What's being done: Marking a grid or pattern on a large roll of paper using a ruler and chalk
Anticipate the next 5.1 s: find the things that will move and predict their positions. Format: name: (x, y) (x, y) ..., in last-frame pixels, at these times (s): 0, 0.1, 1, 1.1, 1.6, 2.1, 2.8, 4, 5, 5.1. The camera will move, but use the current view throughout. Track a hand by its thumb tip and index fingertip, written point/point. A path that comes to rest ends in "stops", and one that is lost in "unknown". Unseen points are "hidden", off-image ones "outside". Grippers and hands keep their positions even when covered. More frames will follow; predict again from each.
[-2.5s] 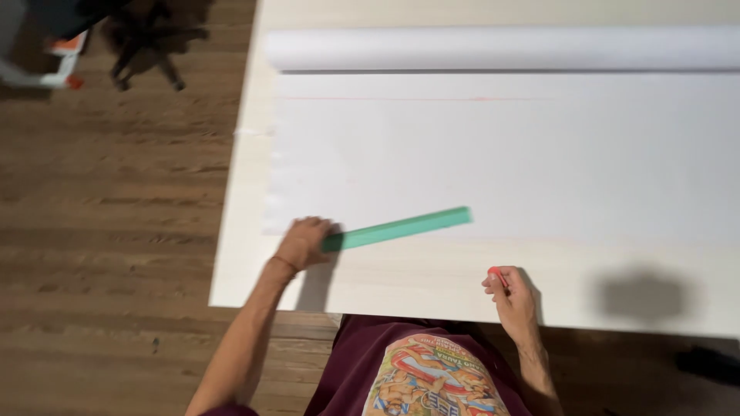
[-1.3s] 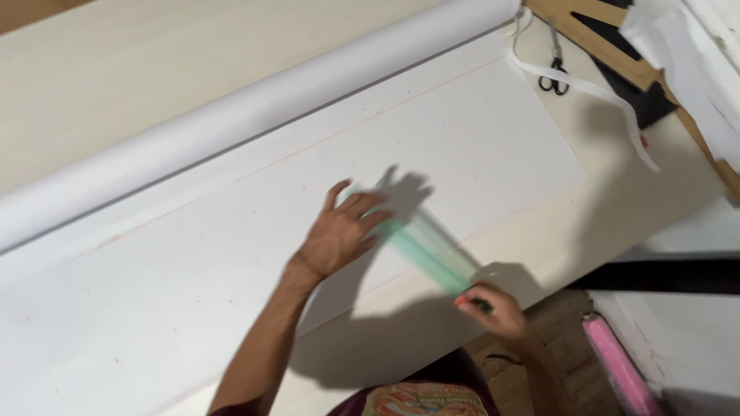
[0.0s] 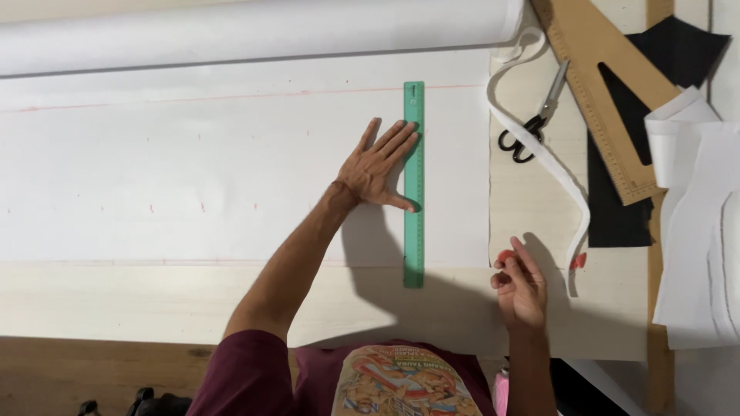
green plastic ruler: (414, 185) (417, 177) (416, 172) (416, 171) (416, 170) (414, 169) (415, 171) (351, 175) stops
red tailor's chalk: (505, 257) (506, 247) (502, 219) (495, 201) (448, 93) (432, 71) (434, 227) (459, 248) (374, 96) (372, 83)
left hand: (417, 214)/(418, 134) (419, 210)/(420, 127) (418, 206)/(419, 127) (419, 205)/(420, 126) (418, 207)/(420, 124) (416, 205)/(415, 121) (418, 204)/(418, 125) (352, 209)/(353, 128) stops
right hand: (510, 261)/(513, 241) (510, 251)/(510, 236) (507, 222)/(513, 212) (503, 200)/(511, 191) (446, 95)/(453, 86) (433, 70)/(435, 65) (430, 235)/(436, 237) (462, 252)/(467, 243) (375, 96)/(379, 86) (374, 83)/(376, 77)

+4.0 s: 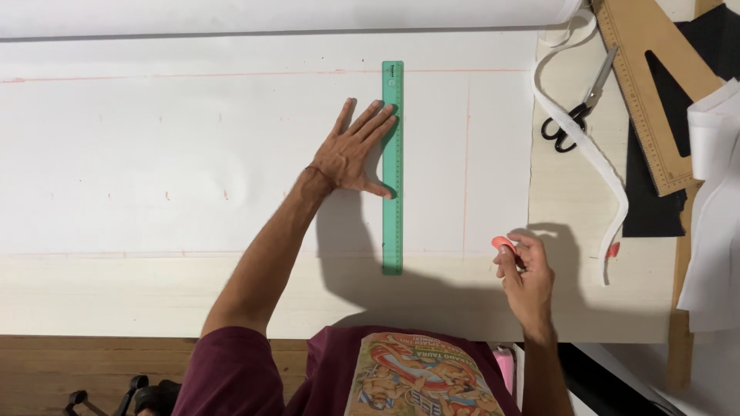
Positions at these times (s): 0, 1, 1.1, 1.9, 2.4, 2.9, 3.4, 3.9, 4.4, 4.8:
green plastic ruler: (393, 168) (394, 164) (393, 164) (390, 163) (393, 163) (393, 167) (390, 165) (389, 162) (362, 188) (324, 200)
red tailor's chalk: (502, 244) (423, 86) (420, 72) (408, 71) (411, 236) (428, 137) (413, 65) (404, 140) (478, 246) (490, 254)
left hand: (394, 202)/(396, 118) (395, 199)/(398, 115) (393, 197)/(396, 113) (390, 199)/(394, 115) (396, 198)/(398, 115) (392, 200)/(397, 116) (393, 196)/(396, 114) (392, 195)/(394, 114) (362, 220)/(363, 138) (327, 232)/(324, 151)
right hand: (506, 248)/(510, 238) (424, 86)/(429, 76) (422, 72)/(424, 66) (406, 68)/(409, 71) (406, 247)/(410, 245) (421, 138)/(437, 132) (408, 67)/(414, 62) (397, 156)/(404, 151) (483, 251)/(482, 243) (488, 261)/(487, 252)

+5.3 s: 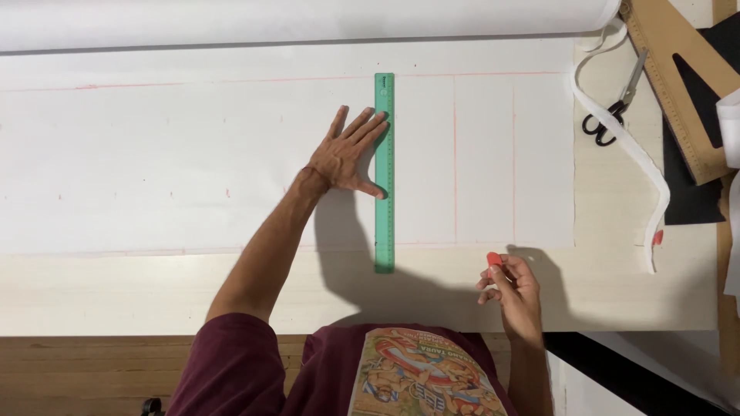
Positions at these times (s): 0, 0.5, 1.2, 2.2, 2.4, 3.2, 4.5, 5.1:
green plastic ruler: (385, 173) (385, 171) (386, 168) (383, 165) (384, 165) (319, 170) stops
red tailor's chalk: (494, 259) (481, 229) (452, 184) (392, 77) (396, 137) (448, 255) (374, 151) (339, 75)
left hand: (384, 200)/(386, 120) (389, 199)/(390, 123) (389, 197)/(389, 121) (387, 192)/(387, 118) (387, 192)/(387, 118) (321, 198)/(320, 121) stops
right hand: (494, 269)/(493, 263) (482, 237)/(484, 222) (453, 191)/(458, 178) (389, 90)/(394, 82) (396, 149)/(397, 139) (449, 266)/(454, 253) (373, 154)/(385, 146) (339, 77)/(341, 71)

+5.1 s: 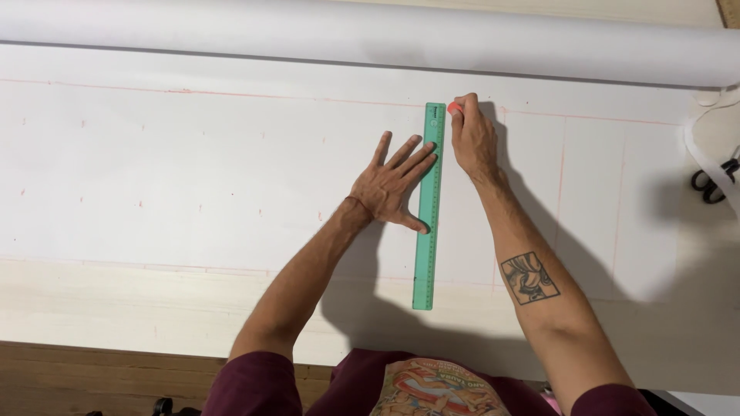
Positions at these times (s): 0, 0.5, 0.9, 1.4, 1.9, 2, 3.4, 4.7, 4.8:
green plastic ruler: (429, 206) (428, 204) (427, 204) (423, 208) (370, 208) (366, 206) (363, 201) stops
red tailor's chalk: (454, 107) (450, 103) (442, 211) (484, 262) (511, 270) (507, 274) (394, 111) (374, 290) (375, 285)
left hand: (430, 235)/(436, 156) (430, 233)/(436, 156) (429, 232)/(435, 155) (424, 238)/(429, 158) (372, 237)/(373, 157) (368, 234)/(370, 154) (364, 232)/(368, 151) stops
right hand: (455, 110)/(456, 103) (444, 106)/(451, 99) (440, 219)/(442, 211) (487, 271)/(490, 252) (517, 276)/(516, 265) (514, 281)/(515, 268) (391, 115)/(396, 101) (370, 298)/(373, 295) (372, 295)/(373, 283)

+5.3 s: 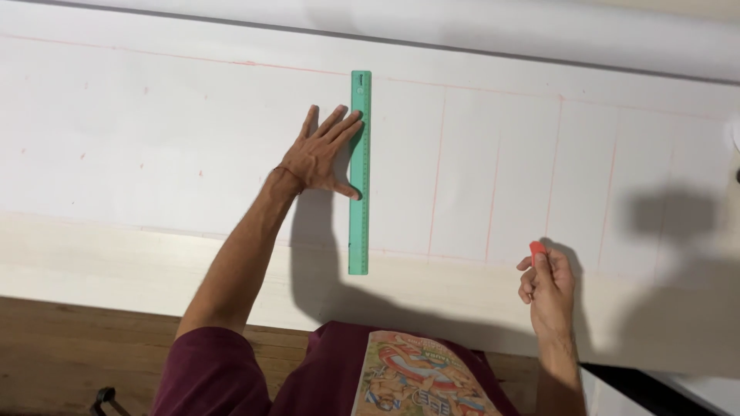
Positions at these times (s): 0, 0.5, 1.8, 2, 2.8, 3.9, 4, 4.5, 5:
green plastic ruler: (360, 173) (365, 173) (365, 172) (365, 170) (363, 168) (301, 164) stops
red tailor's chalk: (538, 248) (495, 255) (402, 103) (389, 76) (370, 233) (433, 251) (419, 250) (387, 219) (336, 99)
left hand: (364, 201)/(364, 123) (363, 202)/(372, 124) (364, 201)/(373, 123) (362, 200)/(372, 122) (362, 198)/(370, 121) (298, 194)/(307, 117) stops
right hand: (540, 254)/(539, 251) (499, 261)/(508, 252) (402, 100)/(406, 94) (389, 75)/(392, 70) (370, 246)/(372, 245) (440, 256)/(440, 248) (427, 254)/(427, 245) (394, 220)/(397, 210) (333, 95)/(339, 90)

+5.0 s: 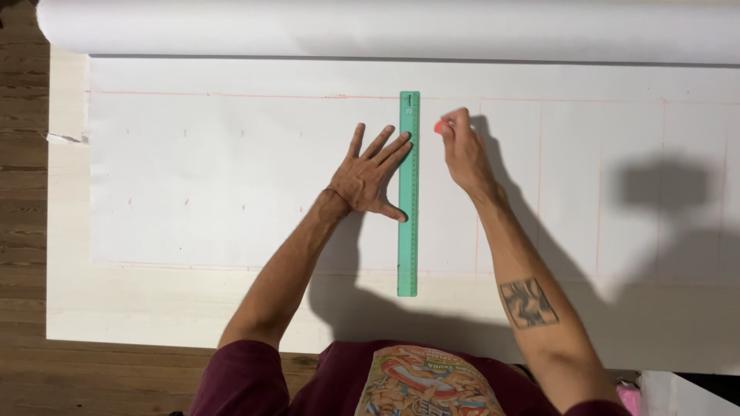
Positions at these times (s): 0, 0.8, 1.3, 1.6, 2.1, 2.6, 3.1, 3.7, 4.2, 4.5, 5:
green plastic ruler: (408, 194) (405, 190) (403, 191) (404, 192) (352, 194) (344, 196) stops
red tailor's chalk: (442, 127) (419, 92) (417, 167) (416, 286) (504, 270) (452, 274) (441, 273) (401, 210) (356, 101) (353, 92) (352, 253)
left hand: (409, 225)/(412, 144) (403, 222)/(406, 140) (404, 222)/(406, 142) (405, 223)/(407, 143) (354, 225)/(352, 145) (344, 226)/(346, 147) stops
right hand: (442, 123)/(443, 117) (428, 87)/(426, 89) (416, 175)/(421, 170) (417, 297)/(420, 296) (513, 275)/(509, 266) (461, 279)/(459, 269) (449, 278)/(448, 268) (405, 214)/(412, 203) (355, 98)/(359, 92) (358, 90)/(358, 90) (347, 258)/(355, 253)

